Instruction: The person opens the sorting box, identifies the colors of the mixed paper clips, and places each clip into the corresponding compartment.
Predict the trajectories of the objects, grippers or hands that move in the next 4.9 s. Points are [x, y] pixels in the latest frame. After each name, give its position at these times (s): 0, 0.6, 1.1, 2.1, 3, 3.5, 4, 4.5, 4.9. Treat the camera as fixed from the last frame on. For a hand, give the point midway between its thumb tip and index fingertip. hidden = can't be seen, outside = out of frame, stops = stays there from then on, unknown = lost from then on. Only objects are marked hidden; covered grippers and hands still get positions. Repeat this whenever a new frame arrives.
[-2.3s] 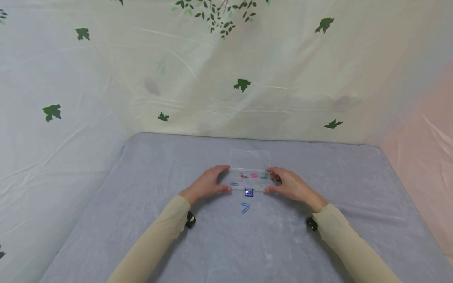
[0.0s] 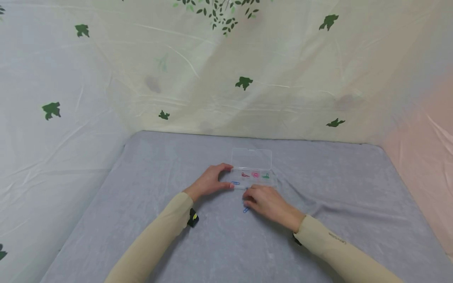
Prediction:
blue paper clip: [247, 204] [247, 205] [248, 205] hidden [246, 186] [242, 182] stops
right hand: [245, 202] [248, 205] [249, 205] [250, 194] [249, 187] [245, 180] stops

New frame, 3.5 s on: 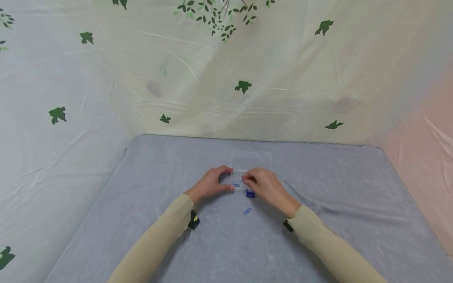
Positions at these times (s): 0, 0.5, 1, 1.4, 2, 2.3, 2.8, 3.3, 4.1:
right hand: [245, 182] [242, 181] [242, 182] [245, 182] [246, 200] [245, 206] [246, 210] [248, 213] [250, 215]

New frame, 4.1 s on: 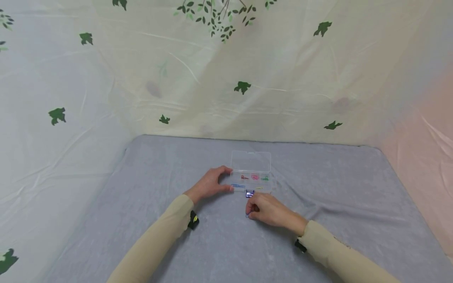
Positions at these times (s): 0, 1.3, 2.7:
blue paper clip: [248, 214] [248, 199] hidden
right hand: [249, 215] [252, 199] unknown

